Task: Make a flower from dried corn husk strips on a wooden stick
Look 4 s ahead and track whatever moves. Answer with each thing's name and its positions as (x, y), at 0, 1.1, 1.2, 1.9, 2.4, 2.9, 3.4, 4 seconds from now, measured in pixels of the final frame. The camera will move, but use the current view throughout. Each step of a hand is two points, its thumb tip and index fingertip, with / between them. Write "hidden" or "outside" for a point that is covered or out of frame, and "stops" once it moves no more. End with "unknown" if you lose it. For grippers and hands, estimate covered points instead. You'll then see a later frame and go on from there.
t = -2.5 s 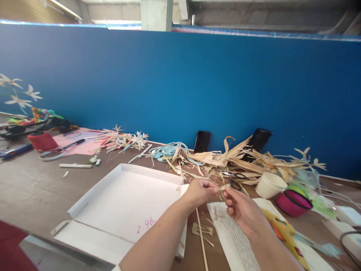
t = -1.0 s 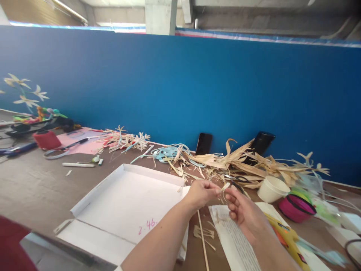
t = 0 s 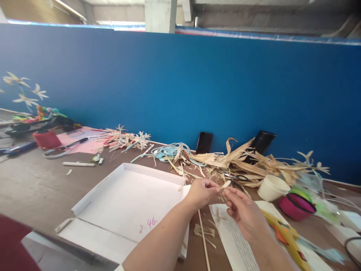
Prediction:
small corn husk flower: (225, 186) (222, 182) (222, 182) (222, 181) (220, 179) (221, 180) stops
left hand: (221, 190)/(220, 192) (219, 185)/(219, 186) (219, 186)/(219, 186) (217, 186)/(218, 186) (217, 184)/(217, 185) (217, 184)/(217, 186) (218, 186)/(218, 187) (219, 186)/(219, 188)
right hand: (224, 191)/(224, 188) (225, 192)/(223, 186) (224, 191)/(222, 186) (220, 192)/(220, 185) (237, 207)/(234, 207) (233, 216)/(231, 221) (234, 216)/(231, 217) (234, 209)/(233, 211)

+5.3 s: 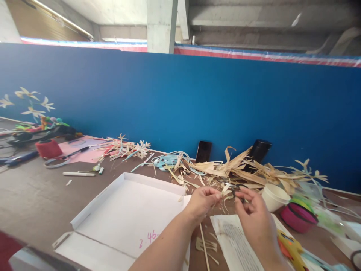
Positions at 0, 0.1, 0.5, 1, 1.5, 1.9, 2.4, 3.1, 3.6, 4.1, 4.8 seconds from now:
small corn husk flower: (226, 190) (227, 192) (233, 200) (231, 198) (230, 196) (230, 195) (229, 195) stops
left hand: (223, 194)/(222, 197) (225, 195)/(223, 198) (230, 204)/(227, 205) (229, 202)/(227, 203) (227, 197)/(225, 199) (226, 198)/(223, 198) stops
right hand: (238, 198)/(241, 189) (242, 198)/(246, 190) (242, 199)/(236, 199) (234, 202)/(234, 202) (237, 200)/(236, 200) (234, 198)/(234, 198) (233, 196)/(232, 197) stops

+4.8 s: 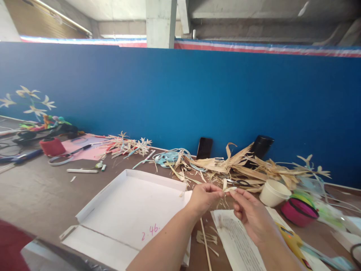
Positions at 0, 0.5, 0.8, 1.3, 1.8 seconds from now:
right hand: (231, 191)/(231, 190) (229, 190)/(230, 190) (230, 191)/(229, 191) (238, 194)/(236, 194) (234, 191)/(234, 194)

